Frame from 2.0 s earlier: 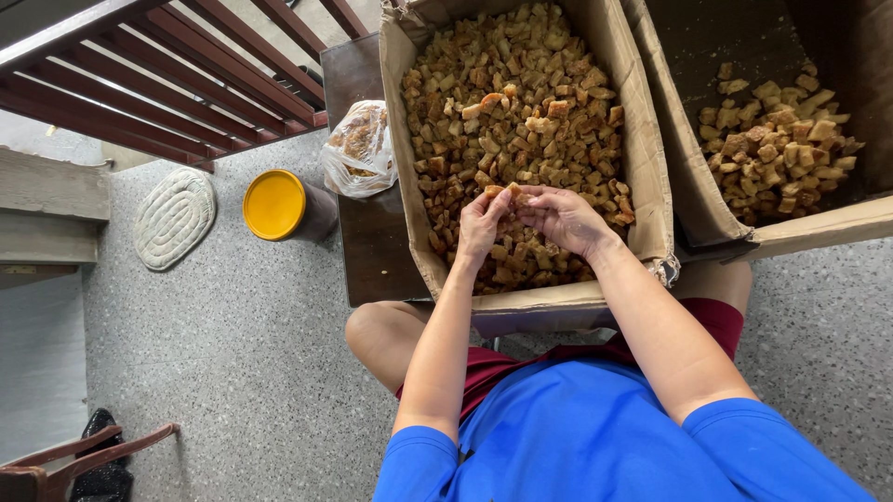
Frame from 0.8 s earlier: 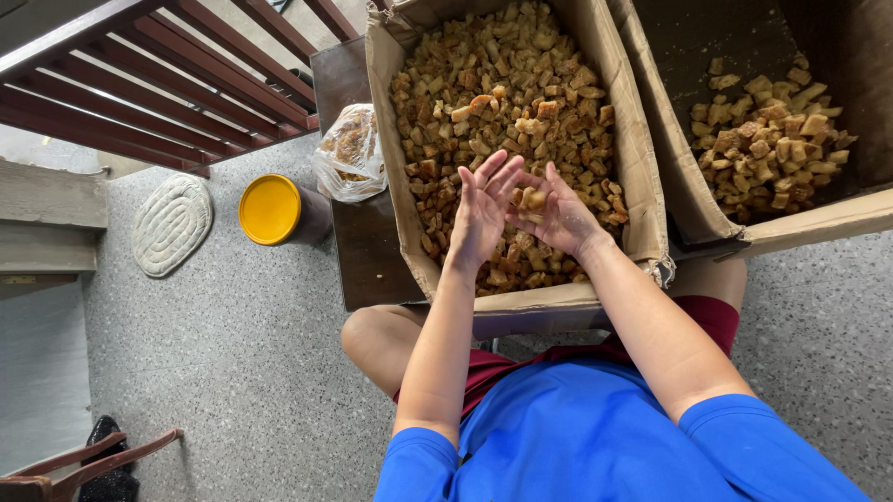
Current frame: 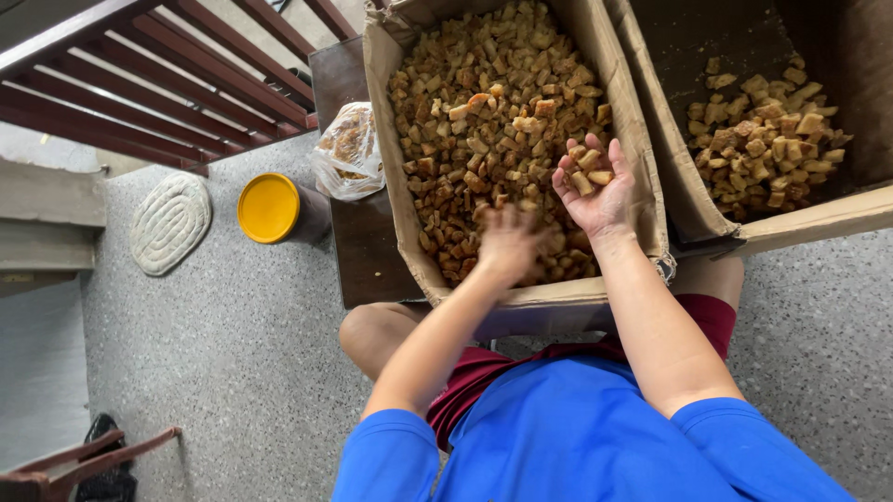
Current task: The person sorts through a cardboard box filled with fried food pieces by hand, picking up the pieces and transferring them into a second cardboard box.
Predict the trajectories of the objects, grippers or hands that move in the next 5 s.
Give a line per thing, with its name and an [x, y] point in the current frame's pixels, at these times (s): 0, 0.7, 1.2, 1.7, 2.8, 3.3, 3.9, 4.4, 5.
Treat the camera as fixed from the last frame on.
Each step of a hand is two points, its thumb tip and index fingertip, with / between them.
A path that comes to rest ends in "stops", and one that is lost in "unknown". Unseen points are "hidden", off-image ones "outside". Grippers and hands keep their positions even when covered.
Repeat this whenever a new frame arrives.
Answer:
handful of golden fried pieces: [587, 170] [541, 202] [535, 189] [555, 185] [539, 198] [562, 179] [551, 189] [539, 192] [535, 196]
left hand: [540, 273]/[553, 231] [530, 167]/[539, 164] [495, 156]/[506, 146] [506, 242]/[511, 203] [525, 174]/[529, 142] [534, 244]/[526, 213] [468, 165]/[503, 164] [496, 147]/[501, 151] [499, 168]/[507, 156]
right hand: [618, 142]/[595, 140] [576, 150]/[531, 154] [569, 150]/[524, 151] [585, 148]/[548, 152] [564, 149]/[521, 160] [599, 146]/[559, 142] [591, 148]/[540, 143] [574, 148]/[526, 155] [556, 152]/[522, 161]

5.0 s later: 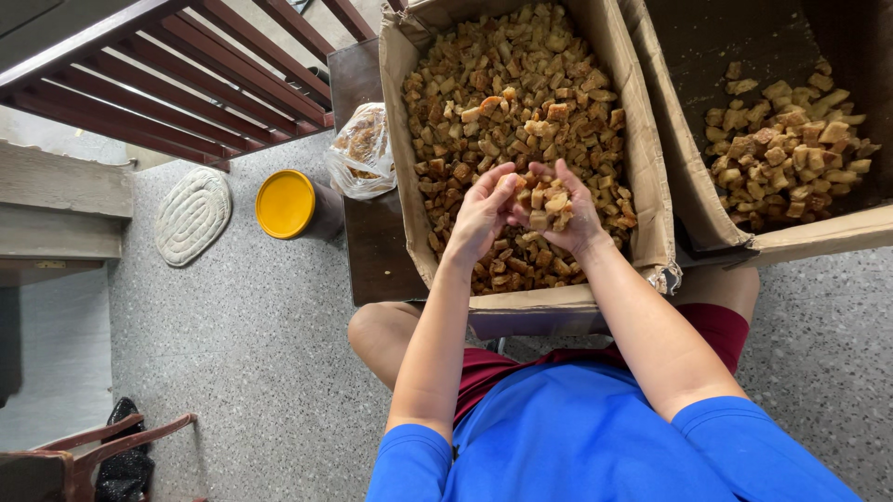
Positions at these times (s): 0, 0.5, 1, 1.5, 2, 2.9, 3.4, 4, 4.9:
handful of golden fried pieces: [544, 202] [548, 213] [550, 195] [553, 191] [805, 126] hidden hidden hidden hidden
small handful of golden fried pieces: hidden hidden hidden [525, 192] [511, 195] [524, 204] [571, 211] [585, 196] [571, 201]
left hand: [509, 174]/[517, 162] [541, 161]/[533, 166] [531, 178]/[526, 156] [512, 199]/[525, 181] [500, 203]/[503, 186] [500, 202]/[510, 192] [519, 145]/[517, 130] [564, 167]/[561, 119] [500, 56]/[465, 53]
right hand: [566, 159]/[531, 167] [550, 171]/[529, 174] [575, 162]/[548, 160] [583, 157]/[547, 156] [820, 73]/[816, 71] [531, 186]/[515, 195] [587, 162]/[564, 169] [612, 158]/[593, 160] [579, 174]/[574, 170]

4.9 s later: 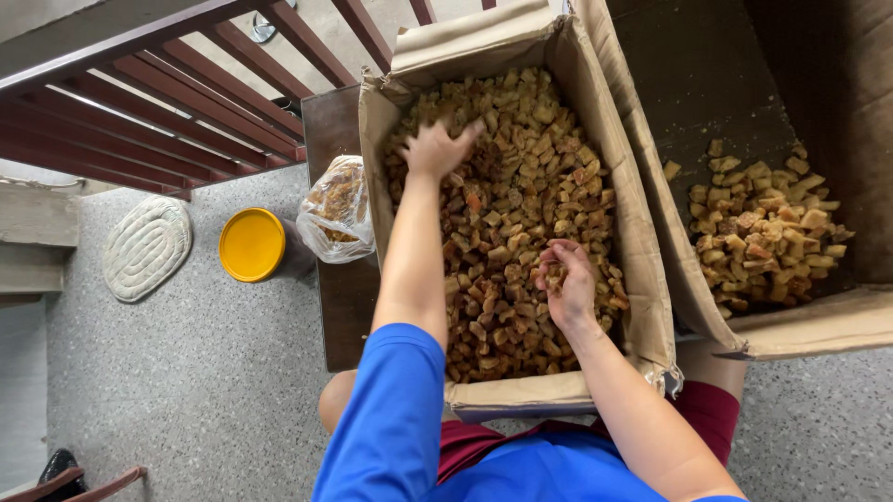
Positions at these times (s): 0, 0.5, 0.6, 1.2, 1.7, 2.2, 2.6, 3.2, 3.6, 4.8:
small handful of golden fried pieces: [554, 275] [560, 268] [562, 270] [565, 249] [521, 272] [595, 232] [535, 243] [491, 274] [531, 283] [532, 282]
left hand: [482, 123]/[446, 114] [515, 222]/[496, 194] [519, 239]/[501, 210] [469, 258]/[437, 238] [485, 265]/[483, 239] [496, 274]/[487, 249] [505, 274]/[484, 242] [468, 262]/[483, 257] [484, 264]/[488, 239] [507, 250]/[533, 241]
right hand: [562, 248]/[557, 244] [567, 241]/[564, 236] [570, 242]/[568, 236] [555, 237]/[571, 223] [517, 264]/[502, 253] [589, 216]/[595, 197] [533, 239]/[525, 229] [509, 277]/[492, 267] [564, 244]/[525, 250] [557, 240]/[521, 244]

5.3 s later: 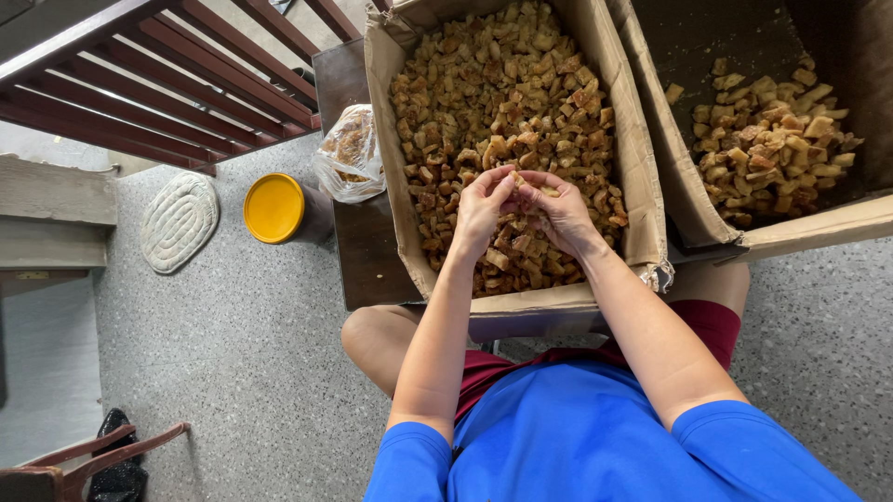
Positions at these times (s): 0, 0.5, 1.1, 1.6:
small handful of golden fried pieces: [530, 194] [547, 198] [568, 186] [544, 201]
left hand: [510, 176]/[514, 167] [525, 180]/[521, 158] [498, 215]/[499, 192] [524, 201]/[542, 178]
right hand: [527, 186]/[519, 176] [565, 164]/[547, 162] [579, 160]/[574, 153] [572, 154]/[536, 159]

